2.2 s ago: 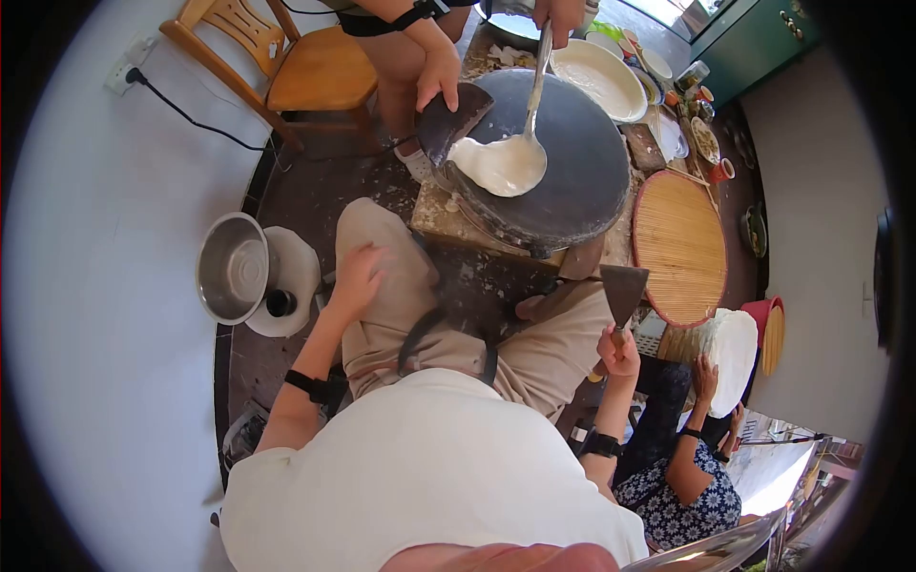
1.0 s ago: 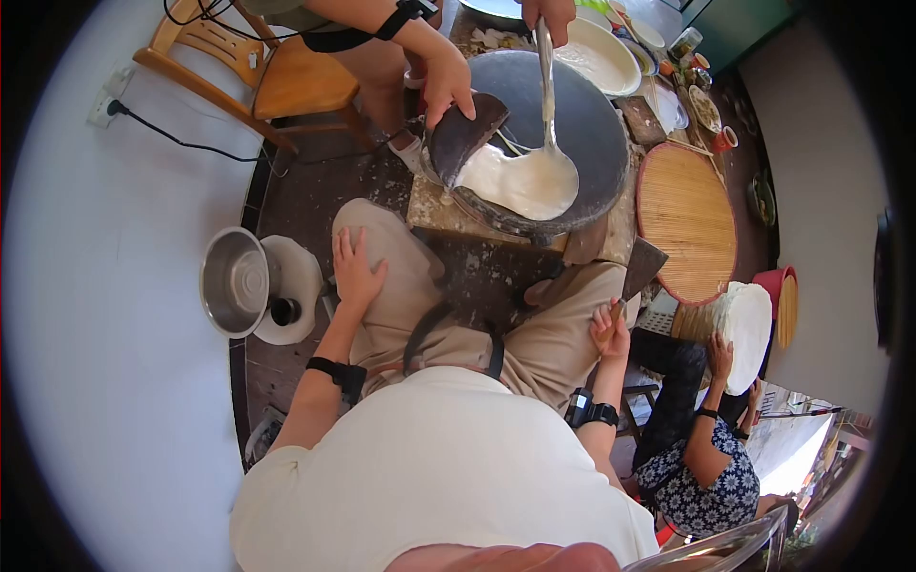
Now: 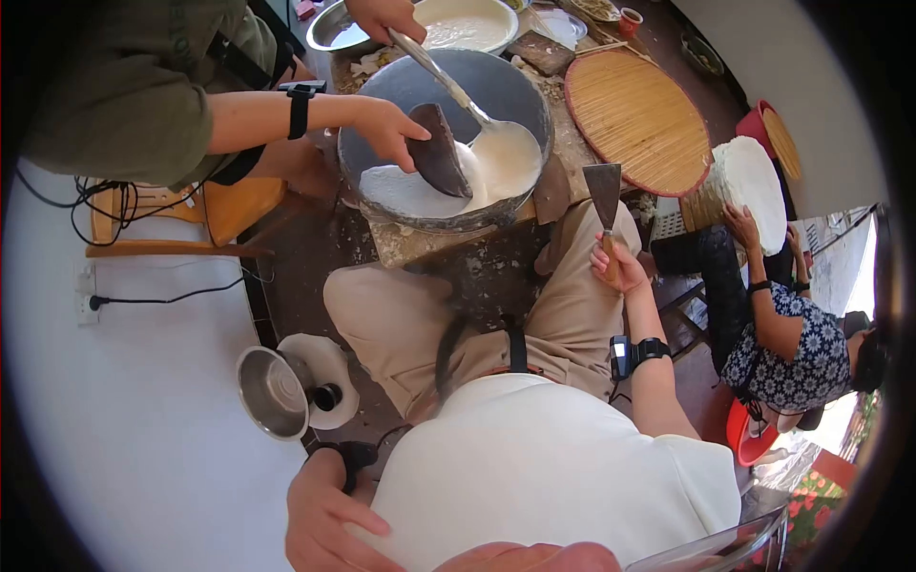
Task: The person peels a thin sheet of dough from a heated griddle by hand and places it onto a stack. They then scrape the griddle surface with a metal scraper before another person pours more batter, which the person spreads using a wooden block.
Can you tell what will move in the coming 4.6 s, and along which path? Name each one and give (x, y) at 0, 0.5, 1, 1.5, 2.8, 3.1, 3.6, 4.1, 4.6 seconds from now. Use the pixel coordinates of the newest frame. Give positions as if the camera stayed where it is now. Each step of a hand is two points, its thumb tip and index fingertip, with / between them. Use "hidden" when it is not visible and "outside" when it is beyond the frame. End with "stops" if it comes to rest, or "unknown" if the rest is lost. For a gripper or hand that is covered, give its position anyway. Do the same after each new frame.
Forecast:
left hand: (339, 568)/outside outside outside outside (370, 311)/(343, 286) (375, 314)/(354, 292) stops

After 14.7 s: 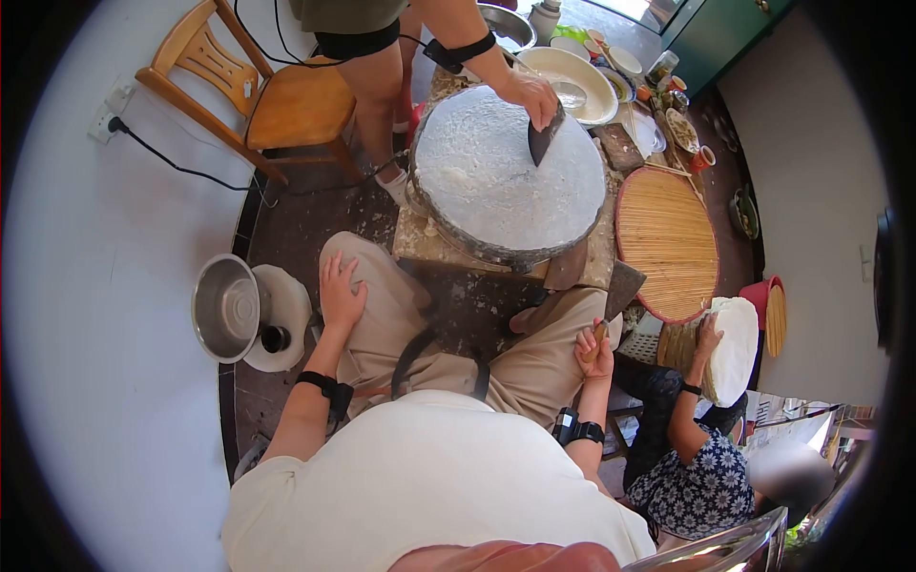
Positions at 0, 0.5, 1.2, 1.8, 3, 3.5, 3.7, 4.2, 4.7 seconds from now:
metal scraper with wooden handle: (620, 297) (620, 296) (620, 299) (651, 256) stops
right hand: (609, 341)/(595, 318) (608, 340)/(594, 318) (607, 342)/(594, 319) (636, 277)/(641, 275) (613, 180)/(614, 182) (678, 218)/(683, 221) (693, 431)/(700, 429) (616, 552)/(636, 557) (636, 549)/(645, 550)

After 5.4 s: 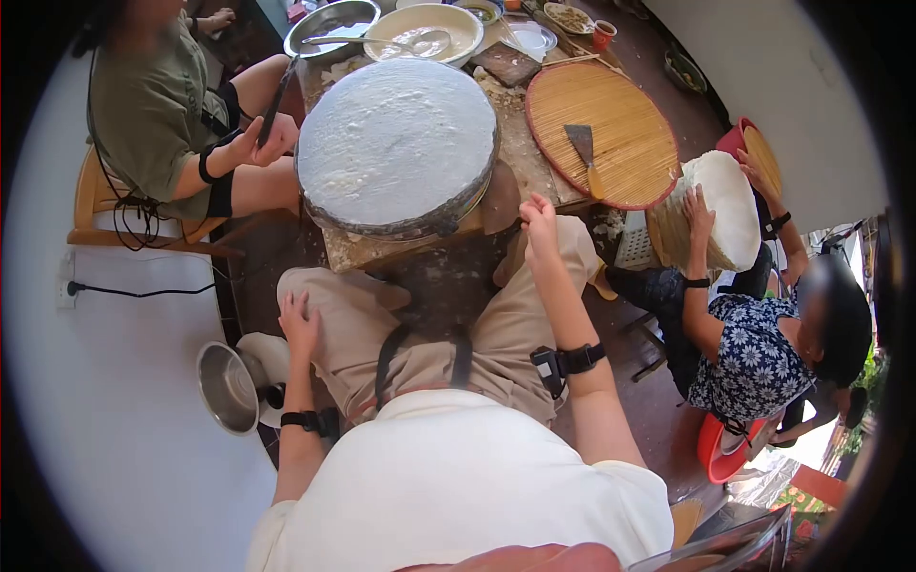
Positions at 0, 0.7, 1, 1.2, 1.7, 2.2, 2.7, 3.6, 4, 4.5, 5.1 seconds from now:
brown half-moon wooden spreader: (499, 199) (552, 182) (558, 202) (488, 212) (433, 229) (459, 223) (486, 233) (518, 230) (577, 244) (572, 240) (571, 239)
left hand: (313, 309)/(303, 293) (381, 309)/(391, 293) (399, 301)/(407, 291) (399, 284)/(394, 281) (395, 281)/(386, 284) (374, 296)/(363, 301) (293, 531)/(291, 521) (216, 529)/(245, 529) (266, 279)/(263, 278) (331, 258)/(327, 259) (328, 257)/(325, 260)
right hand: (524, 200)/(527, 193) (558, 213)/(556, 210) (568, 219)/(567, 204) (493, 234)/(496, 219) (425, 273)/(427, 252) (475, 238)/(471, 222) (498, 251)/(499, 231) (533, 244)/(531, 227) (584, 254)/(575, 242) stops

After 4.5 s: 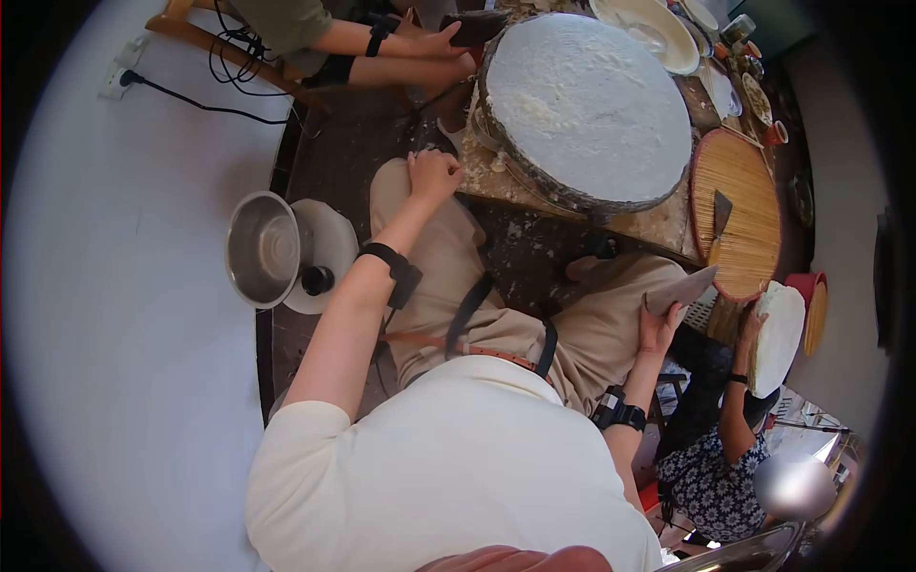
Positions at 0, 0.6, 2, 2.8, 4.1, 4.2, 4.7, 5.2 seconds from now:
left hand: (461, 172)/(456, 171) (464, 172)/(458, 173) (482, 537)/(466, 511) (422, 214)/(412, 184) (463, 143)/(463, 139) (466, 141)/(466, 138) (468, 145)/(465, 139) (478, 162)/(466, 167)

